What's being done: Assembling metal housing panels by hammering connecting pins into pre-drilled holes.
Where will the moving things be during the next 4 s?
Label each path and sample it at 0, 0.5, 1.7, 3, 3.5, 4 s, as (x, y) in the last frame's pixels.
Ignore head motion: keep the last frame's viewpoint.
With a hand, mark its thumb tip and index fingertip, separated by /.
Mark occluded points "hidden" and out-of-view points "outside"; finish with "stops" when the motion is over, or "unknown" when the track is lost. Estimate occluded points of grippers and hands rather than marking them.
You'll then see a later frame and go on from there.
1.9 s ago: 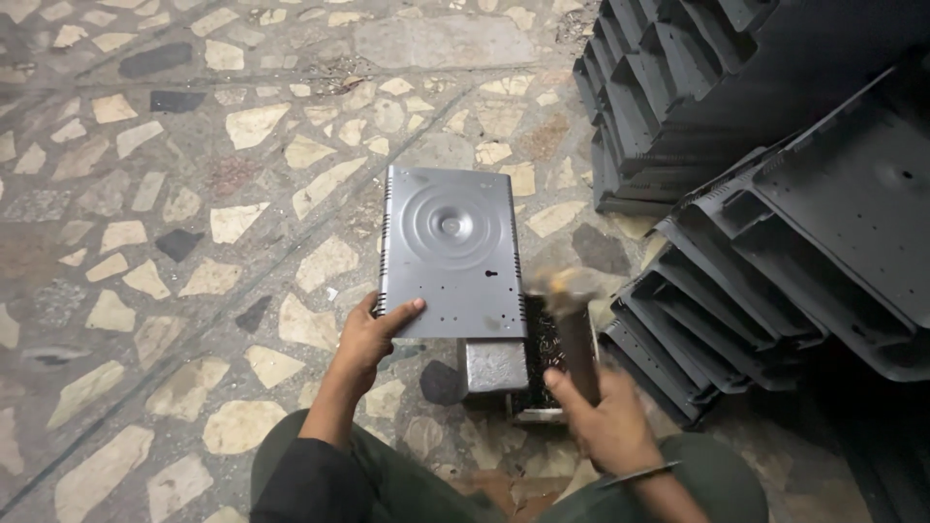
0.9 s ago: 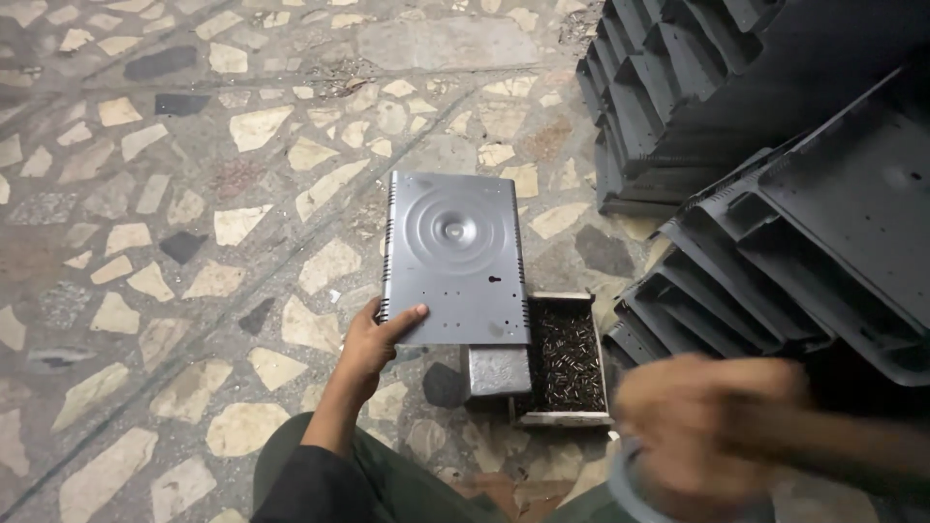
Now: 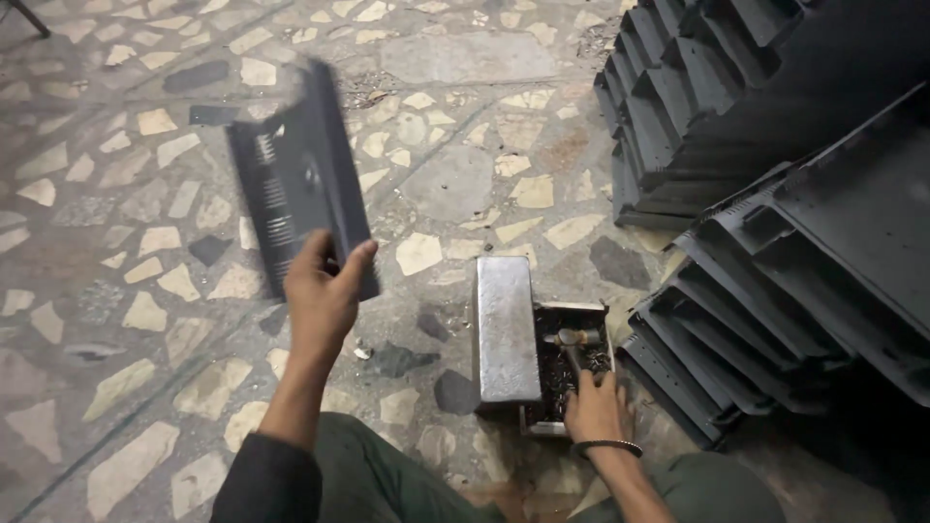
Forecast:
grey metal housing panel: (301, 186) (314, 293) (321, 314) stops
hammer with wooden handle: (577, 360) (607, 377) stops
left hand: (361, 252)/(349, 257) (357, 346)/(326, 338) (529, 349)/(529, 321) (531, 489)/(529, 477) (509, 337)/(504, 327) (505, 335)/(500, 324)
right hand: (571, 398)/(585, 383) (556, 391)/(557, 384) (530, 327)/(530, 314) unknown

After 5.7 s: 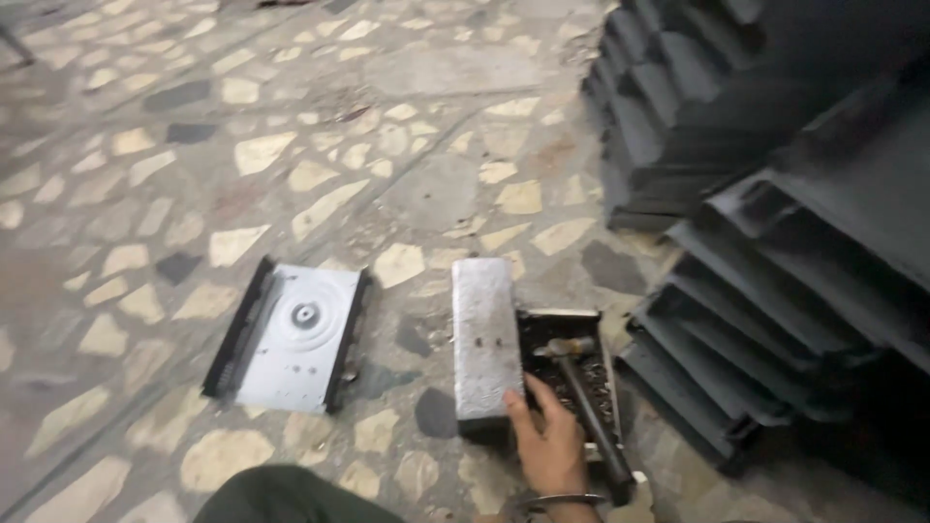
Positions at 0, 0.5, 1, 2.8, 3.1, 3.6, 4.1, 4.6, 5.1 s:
grey metal housing panel: (872, 182) outside outside (457, 210) (515, 297) (513, 315) stops
right hand: (506, 398)/(520, 380) (808, 236)/(906, 194) (818, 214)/(854, 216) (613, 470)/(599, 437) (604, 342)/(579, 337) (563, 352)/(563, 347) (563, 352)/(563, 347) (565, 350)/(566, 345) (563, 349)/(565, 339)

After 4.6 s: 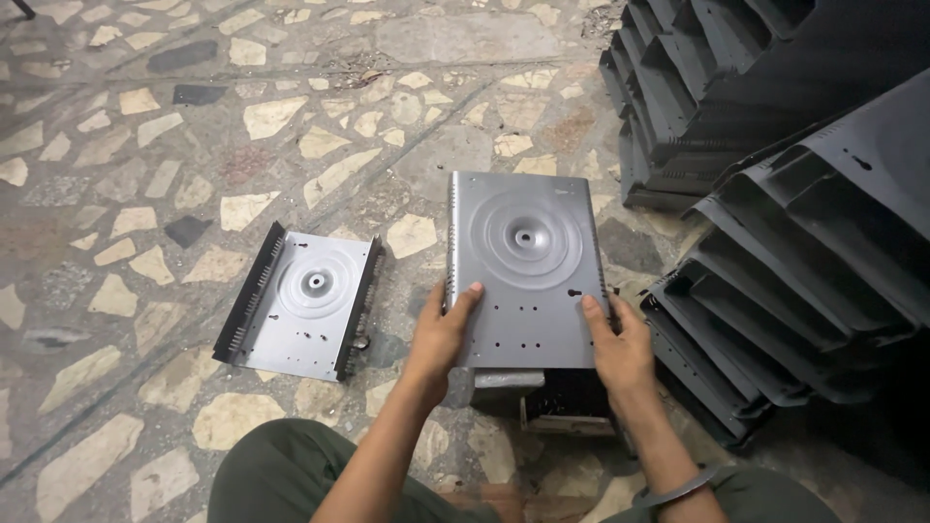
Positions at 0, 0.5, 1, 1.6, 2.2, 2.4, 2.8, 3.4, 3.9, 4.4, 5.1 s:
grey metal housing panel: (525, 269) (522, 270) (523, 270) (527, 269) (528, 268) (527, 271) (530, 269) (532, 265) (531, 265) (493, 261) (466, 242)
hammer with wooden handle: (643, 396) (643, 396) (643, 396) (621, 421) (683, 317) (613, 354) (651, 334) (740, 289) (684, 321) (659, 335) (600, 331)
left hand: (475, 288)/(458, 277) (475, 289)/(454, 281) (475, 289)/(456, 281) (476, 289)/(468, 283) (480, 292)/(469, 283) (480, 291)/(471, 282) (483, 290)/(465, 279) (484, 286)/(461, 277) (476, 279)/(466, 277) (434, 280)/(428, 278) (415, 260)/(411, 268)
right hand: (587, 300)/(587, 296) (586, 298)/(586, 290) (586, 297)/(585, 289) (597, 363)/(606, 343) (664, 340)/(637, 327) (594, 401)/(599, 409) (746, 352)/(714, 401) (626, 374)/(629, 379) (567, 399)/(576, 393) (648, 370)/(666, 387) (578, 365)/(577, 374)

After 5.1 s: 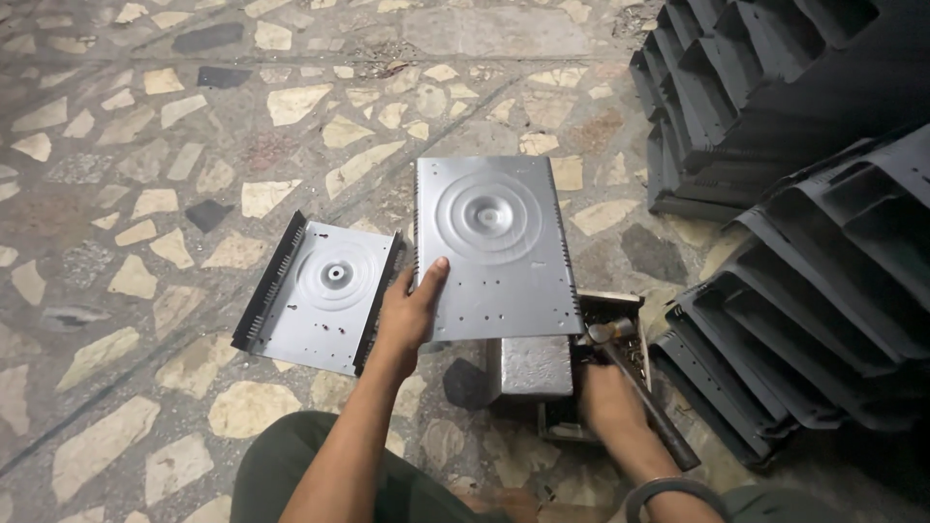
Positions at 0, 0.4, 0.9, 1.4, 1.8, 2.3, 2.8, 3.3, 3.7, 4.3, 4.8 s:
hammer with wooden handle: (634, 381) (634, 381) (634, 381) (634, 381) (634, 381) (634, 381) (634, 381) (649, 340) (709, 317) (651, 392) (620, 360)
small metal pin: hidden (588, 327) (567, 325) hidden hidden hidden hidden hidden hidden hidden hidden
left hand: (441, 263)/(434, 270) (442, 254)/(420, 262) (441, 254)/(416, 263) (438, 258)/(437, 271) (430, 268)/(435, 266) (436, 265)/(437, 259) (439, 267)/(434, 259) (436, 264)/(433, 262) (436, 265)/(435, 263) (439, 268)/(426, 262) (427, 279)/(429, 271)
right hand: (594, 377)/(593, 386) (594, 338)/(587, 325) (572, 335)/(574, 325) (615, 311)/(583, 299) (583, 333)/(571, 327) (579, 336)/(570, 328) (587, 340)/(590, 336) (632, 364)/(625, 367) (658, 450)/(664, 472) (640, 468)/(657, 473) (601, 363)/(619, 350)

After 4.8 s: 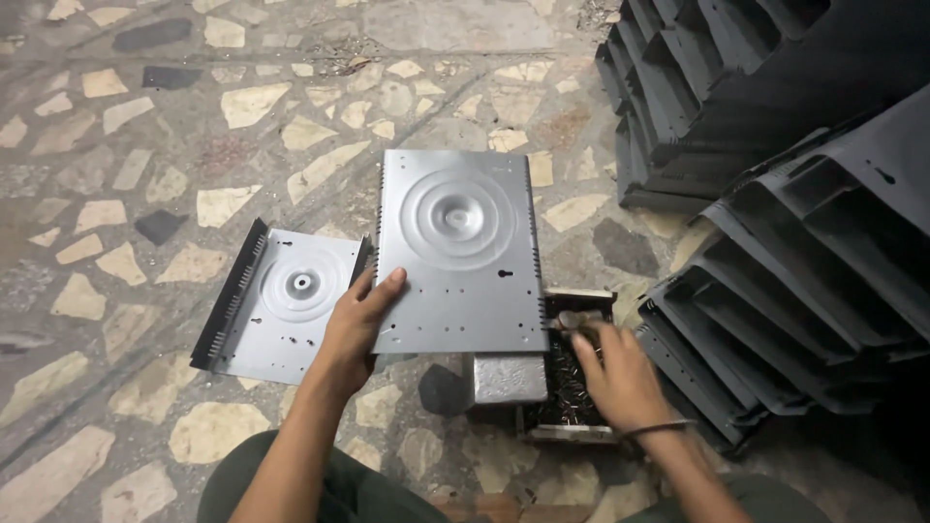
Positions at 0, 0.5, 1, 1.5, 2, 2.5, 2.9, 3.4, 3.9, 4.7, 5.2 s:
grey metal housing panel: (459, 250) (510, 302) (461, 258) (226, 219) (265, 293) (270, 287) (285, 291) (289, 287) (298, 291) stops
left hand: (402, 273)/(405, 265) (352, 330)/(407, 322) (395, 323)/(404, 307) (165, 164)/(142, 187) (311, 228)/(292, 205) (229, 363)/(236, 362) (278, 368)/(275, 356) (276, 367)/(266, 349) (282, 370)/(283, 377) (335, 357)/(312, 378) (345, 375)/(322, 387)
right hand: (582, 349)/(598, 336) (561, 319)/(558, 313) (538, 302)/(559, 274) (490, 287)/(523, 257) (490, 289)/(524, 258) (491, 290)/(525, 259) (491, 289)/(525, 258) (491, 288)/(524, 257) (505, 291)/(536, 267) (563, 400)/(556, 382) (560, 394)/(555, 389)

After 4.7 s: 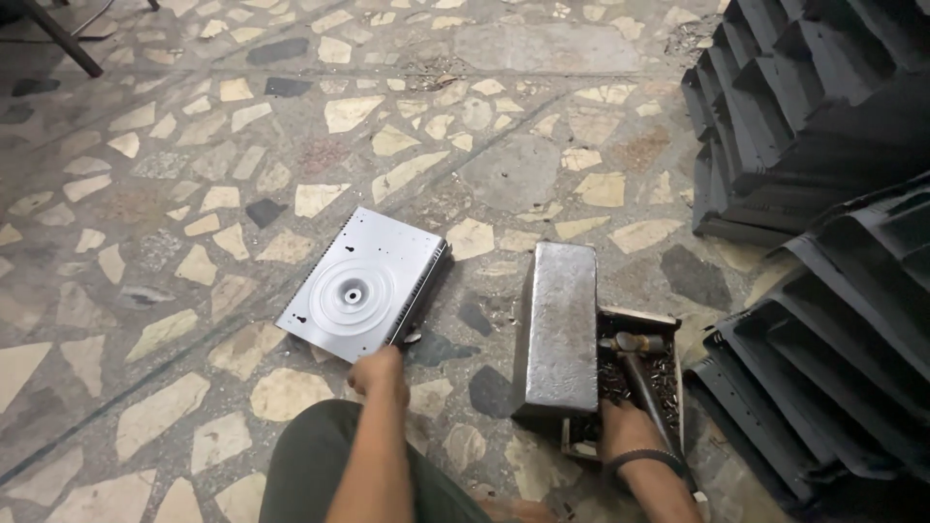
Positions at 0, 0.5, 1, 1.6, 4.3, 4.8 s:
small metal pin: hidden hidden hidden (571, 348) (557, 332) (557, 332)
left hand: (387, 352)/(364, 370) (394, 370)/(372, 380) (473, 361)/(460, 347) (567, 350)/(566, 338) (527, 350)/(518, 324) (537, 342)/(525, 326)
right hand: (608, 426)/(602, 407) (605, 420)/(601, 413) (607, 381)/(612, 373) (588, 356)/(586, 343) outside unknown

